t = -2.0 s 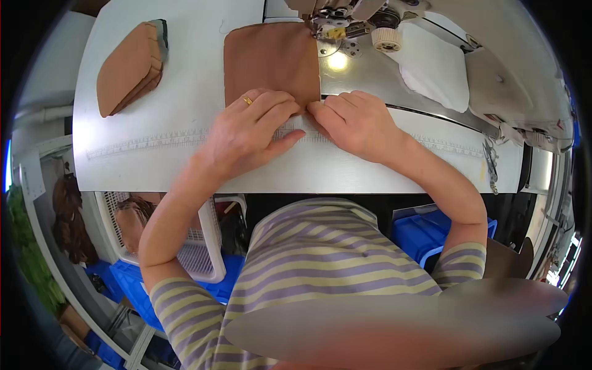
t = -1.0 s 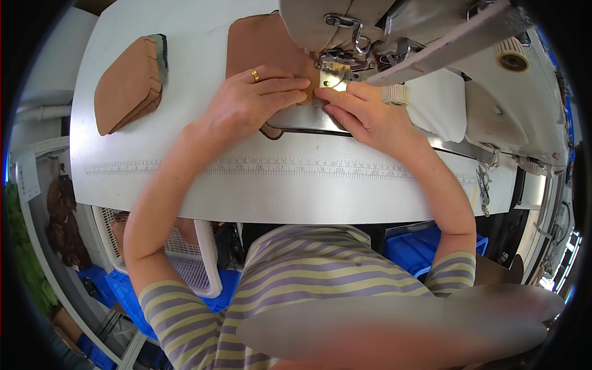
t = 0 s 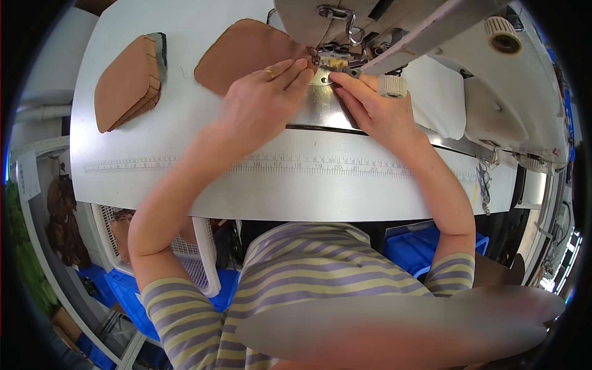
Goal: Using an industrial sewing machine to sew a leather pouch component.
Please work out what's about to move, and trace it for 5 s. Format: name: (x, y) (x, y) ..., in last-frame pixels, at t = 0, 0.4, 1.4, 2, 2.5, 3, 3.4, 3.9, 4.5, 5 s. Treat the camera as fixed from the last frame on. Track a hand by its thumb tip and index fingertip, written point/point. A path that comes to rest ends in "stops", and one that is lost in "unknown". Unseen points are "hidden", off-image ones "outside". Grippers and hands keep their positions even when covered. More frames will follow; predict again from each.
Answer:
brown leather panel with white backing: (253, 62) (256, 84) (260, 84) (259, 87) (258, 86) (258, 87) (258, 87) (262, 90) (262, 80) (258, 56)
left hand: (285, 92)/(299, 63) (269, 127)/(291, 107) (281, 111)/(281, 104) (278, 130)/(283, 114) (275, 125)/(286, 115) (271, 128)/(285, 114) (256, 138)/(282, 116) (272, 133)/(293, 114) (271, 123)/(297, 106) (283, 87)/(306, 69)
right hand: (340, 92)/(337, 84) (339, 93)/(328, 80) (333, 107)/(325, 96) (335, 117)/(327, 110) (326, 133)/(307, 120) (328, 133)/(310, 122) (333, 122)/(314, 111) (336, 119)/(315, 108) (337, 111)/(314, 100) (341, 89)/(328, 76)

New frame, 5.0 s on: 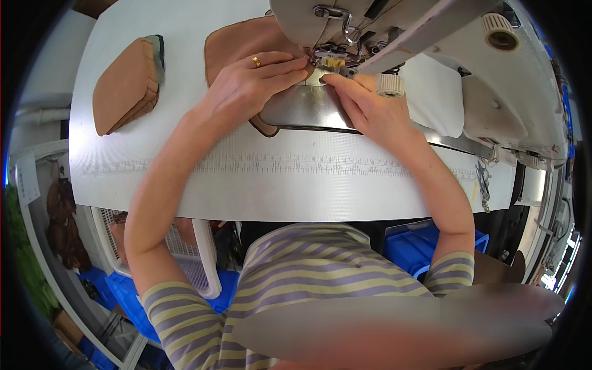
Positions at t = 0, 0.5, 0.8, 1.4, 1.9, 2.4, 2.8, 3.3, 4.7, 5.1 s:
brown leather panel with white backing: (256, 56) (253, 68) (256, 78) (266, 96) (268, 66) (263, 47) (251, 59) (252, 69) (233, 89) (137, 261)
left hand: (281, 87)/(304, 69) (292, 94)/(309, 71) (293, 109)/(311, 83) (271, 145)/(288, 129) (273, 113)/(295, 96) (271, 91)/(298, 70) (291, 98)/(306, 71) (295, 95)/(303, 68) (272, 98)/(262, 57) (125, 266)/(123, 252)
right hand: (340, 89)/(326, 76) (342, 88)/(330, 77) (346, 89)/(333, 77) (337, 96)/(316, 80) (334, 103)/(314, 89) (338, 91)/(330, 81) (342, 90)/(335, 81) (346, 92)/(335, 80) (356, 85)/(346, 73) (270, 343)/(253, 344)

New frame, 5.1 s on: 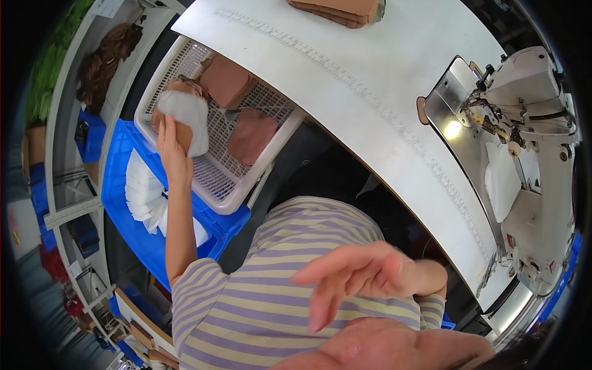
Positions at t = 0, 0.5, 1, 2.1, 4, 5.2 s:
brown leather panel with white backing: (182, 122) (178, 105) stops
brown leather panel: (333, 5) (333, 5) (333, 5) (333, 5) (387, 149) (341, 167)
white lining piece: (503, 180) (503, 180) (503, 180) (503, 180) (501, 183) (396, 143)
left hand: (169, 114)/(176, 103) (254, 115)/(236, 115) (250, 115)/(252, 108) (301, 52)/(306, 57) (406, 132)/(408, 131) (332, 156)/(334, 153)
right hand: (406, 255)/(296, 275) (420, 261)/(269, 302) (430, 251)/(263, 299) (451, 269)/(303, 290) (513, 191)/(512, 193) (415, 205)/(440, 179)

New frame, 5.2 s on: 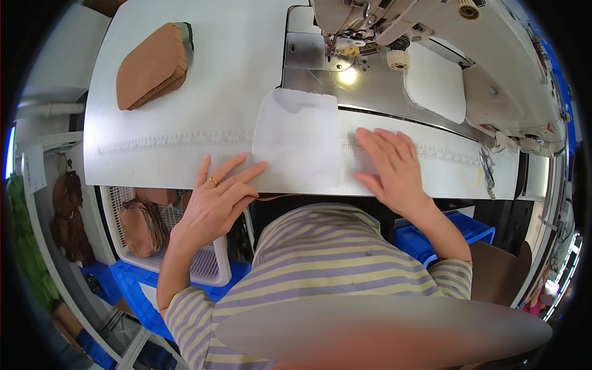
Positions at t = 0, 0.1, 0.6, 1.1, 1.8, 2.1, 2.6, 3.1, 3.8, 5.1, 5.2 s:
brown leather panel: (268, 197) (270, 197) (274, 200) (330, 202) (305, 129) (302, 133) (304, 132) (305, 132) (301, 134) (296, 136) (296, 137)
white lining piece: (296, 141) (296, 141) (306, 137) (306, 120) (306, 120) (306, 120) hidden hidden hidden hidden hidden
left hand: (250, 199)/(249, 196) (249, 199)/(248, 196) (251, 200)/(252, 197) (304, 184)/(313, 172) (264, 126)/(272, 112) (263, 130)/(270, 120) (263, 126)/(270, 115) (262, 130)/(267, 120) (260, 128)/(265, 118) (257, 159)/(261, 153) (256, 159)/(261, 152)
right hand: (360, 175)/(362, 137) (359, 153)/(364, 116) (342, 109)/(342, 94) (344, 208)/(337, 163) (345, 158)/(341, 135) (344, 154)/(340, 131) (349, 150)/(347, 130) (348, 149)/(347, 129) (350, 149)/(349, 130) (355, 142)/(353, 126) (354, 144)/(353, 126)

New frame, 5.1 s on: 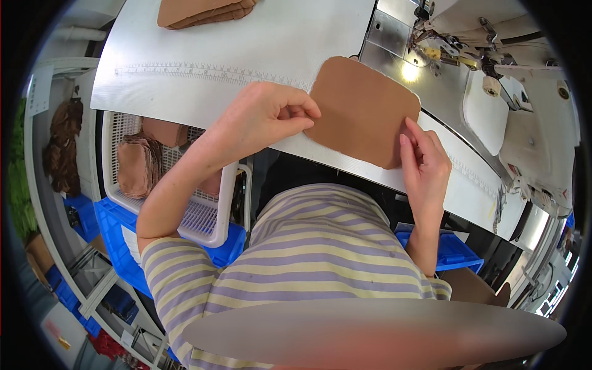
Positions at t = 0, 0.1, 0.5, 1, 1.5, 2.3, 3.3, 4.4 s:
brown leather panel: (361, 111) (360, 111) (359, 112) (361, 113) (361, 113) (343, 105) (350, 56) (358, 53)
left hand: (307, 121)/(312, 115) (306, 120)/(312, 114) (288, 99)/(295, 90) (322, 105)/(326, 92) (357, 139)/(364, 129) (374, 112)/(389, 101) (384, 52)/(401, 44) (364, 100)/(380, 88)
right hand: (405, 137)/(408, 121) (403, 138)/(408, 121) (399, 139)/(406, 120) (396, 139)/(404, 121) (420, 161)/(417, 144) (409, 152)/(402, 129) (416, 84)/(405, 60) (403, 117)/(397, 101)

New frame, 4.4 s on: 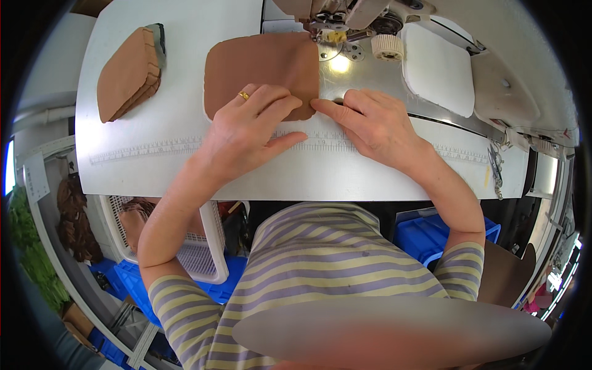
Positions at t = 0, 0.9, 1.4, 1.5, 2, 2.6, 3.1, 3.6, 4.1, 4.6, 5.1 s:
left hand: (287, 121)/(293, 104) (283, 114)/(292, 102) (284, 114)/(293, 97) (280, 115)/(292, 100) (287, 120)/(291, 107) (292, 116)/(294, 105) (295, 121)/(295, 106) (277, 116)/(288, 102) (270, 121)/(278, 105) (285, 112)/(290, 105) (289, 114)/(291, 105)

